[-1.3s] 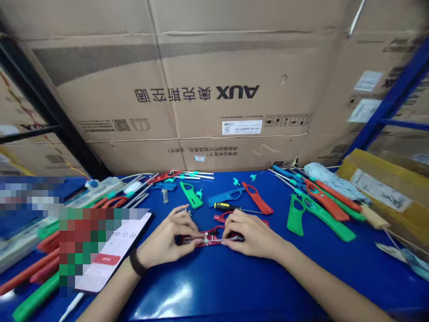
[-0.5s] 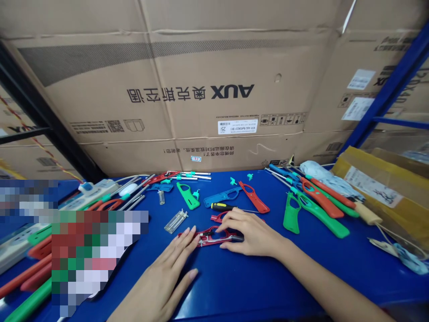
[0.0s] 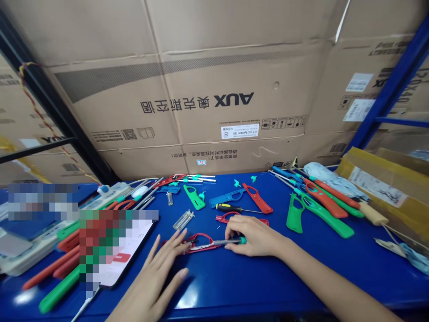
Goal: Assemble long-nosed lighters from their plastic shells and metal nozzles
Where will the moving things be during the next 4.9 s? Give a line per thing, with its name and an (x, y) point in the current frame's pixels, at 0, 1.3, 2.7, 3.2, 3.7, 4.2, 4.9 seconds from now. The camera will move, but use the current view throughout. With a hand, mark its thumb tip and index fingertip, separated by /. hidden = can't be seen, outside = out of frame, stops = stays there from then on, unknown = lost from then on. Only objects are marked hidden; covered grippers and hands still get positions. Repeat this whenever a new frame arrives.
black and yellow screwdriver: (236, 208) (236, 208) (236, 208) (234, 207) (234, 208) (242, 193) (246, 196)
left hand: (184, 274)/(192, 240) (209, 278)/(216, 244) (184, 213)/(185, 214) (200, 204)/(203, 199) (197, 211)/(204, 209) (230, 257)/(237, 249) (204, 193)/(200, 191)
right hand: (229, 248)/(230, 242) (229, 245)/(222, 247) (234, 222)/(233, 222) (245, 205)/(243, 208) (237, 211)/(232, 205) (244, 197)/(238, 188) (246, 200)/(241, 193)

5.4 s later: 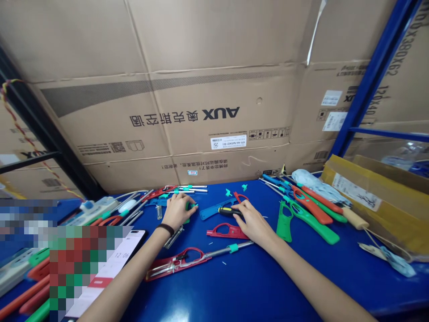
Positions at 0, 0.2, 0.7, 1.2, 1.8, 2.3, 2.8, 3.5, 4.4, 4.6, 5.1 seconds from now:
small teal trigger piece: (194, 206) (193, 206) (192, 232) (196, 239) (187, 251) (189, 255) (188, 256) (186, 258) stops
left hand: (197, 206)/(194, 205) (196, 207)/(194, 207) (187, 237)/(197, 229) (195, 251)/(202, 248) (182, 258)/(187, 246) (182, 273)/(185, 256) (181, 273)/(186, 267) (181, 272)/(192, 262) (179, 272)/(187, 269) (180, 273)/(188, 271) (181, 273)/(185, 275)
right hand: (236, 214)/(231, 207) (236, 216)/(231, 211) (217, 217)/(211, 218) (193, 231)/(189, 234) (196, 252)/(195, 254) (198, 257)/(200, 258) (199, 258)/(199, 259) (199, 257)/(198, 259) (197, 257)/(198, 261) stops

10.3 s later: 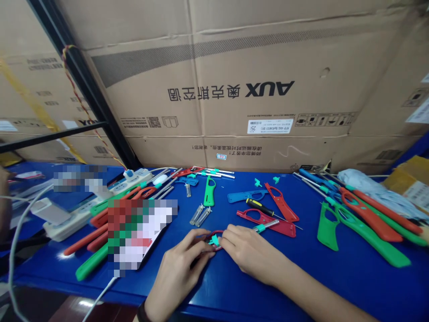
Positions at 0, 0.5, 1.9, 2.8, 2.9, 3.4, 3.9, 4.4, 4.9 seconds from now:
red lighter body with metal nozzle: (215, 244) (216, 245) (216, 252) (231, 256) stops
red lighter shell cover: (267, 222) (267, 222) (259, 220) (267, 207) (260, 209) (232, 262) (217, 247) (225, 248) (219, 250)
small teal trigger piece: (214, 241) (215, 241) (213, 247) (230, 249) stops
left hand: (210, 252)/(215, 254) (209, 251)/(212, 251) (193, 255)/(202, 243) (199, 250)/(205, 236) (201, 246)/(207, 230) (220, 237)/(233, 222) (203, 253)/(209, 227) (214, 257)/(223, 235) (198, 257)/(206, 234)
right hand: (228, 247)/(223, 249) (225, 251)/(220, 248) (251, 202)/(242, 204) (248, 201)/(248, 199) (257, 196)/(260, 193) (244, 229)/(240, 224) (240, 226)/(232, 214) (236, 214)/(233, 215) (230, 267)/(218, 234)

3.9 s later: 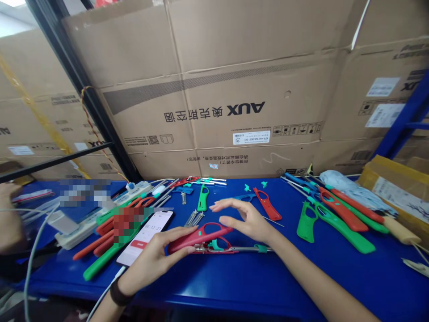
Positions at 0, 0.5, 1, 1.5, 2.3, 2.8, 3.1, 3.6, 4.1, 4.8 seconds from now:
red lighter shell cover: (199, 237) (210, 243) (205, 245) stops
left hand: (193, 249)/(199, 227) (204, 254)/(212, 235) (190, 256)/(197, 235) (185, 253)/(191, 236) (186, 253)/(193, 237) (191, 253)/(197, 237) (191, 252)/(198, 237) stops
right hand: (219, 222)/(214, 213) (220, 214)/(218, 215) (217, 261)/(207, 234) (215, 255)/(205, 233) (214, 256)/(206, 236) (215, 257)/(206, 239) (214, 257)/(206, 239) (216, 254)/(207, 237) (216, 254)/(208, 239) (217, 257)/(209, 241)

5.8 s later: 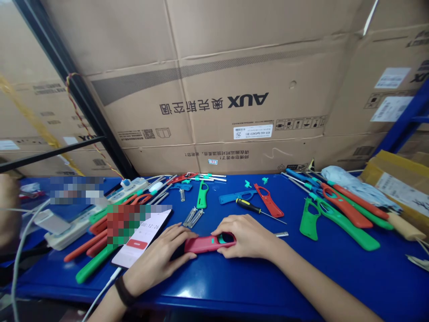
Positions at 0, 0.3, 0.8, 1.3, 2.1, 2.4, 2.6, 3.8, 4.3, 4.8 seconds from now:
red lighter body with metal nozzle: (214, 248) (215, 247) (215, 247) (216, 246) (216, 247) (216, 246) (217, 246) (218, 244) (217, 245) (216, 238)
left hand: (196, 254)/(201, 240) (196, 254)/(202, 238) (194, 253)/(201, 237) (199, 253)/(203, 239) (196, 253)/(202, 238) (196, 254)/(203, 238) (198, 253)/(204, 238) (204, 250)/(206, 237) (204, 251)/(207, 234) (199, 244)/(205, 230)
right hand: (221, 252)/(212, 238) (223, 248)/(212, 235) (222, 251)/(214, 236) (222, 249)/(213, 235) (222, 249)/(213, 235) (222, 248)/(214, 235) (224, 247)/(215, 233) (224, 244)/(215, 231) (222, 247)/(215, 233) (221, 243)/(211, 230)

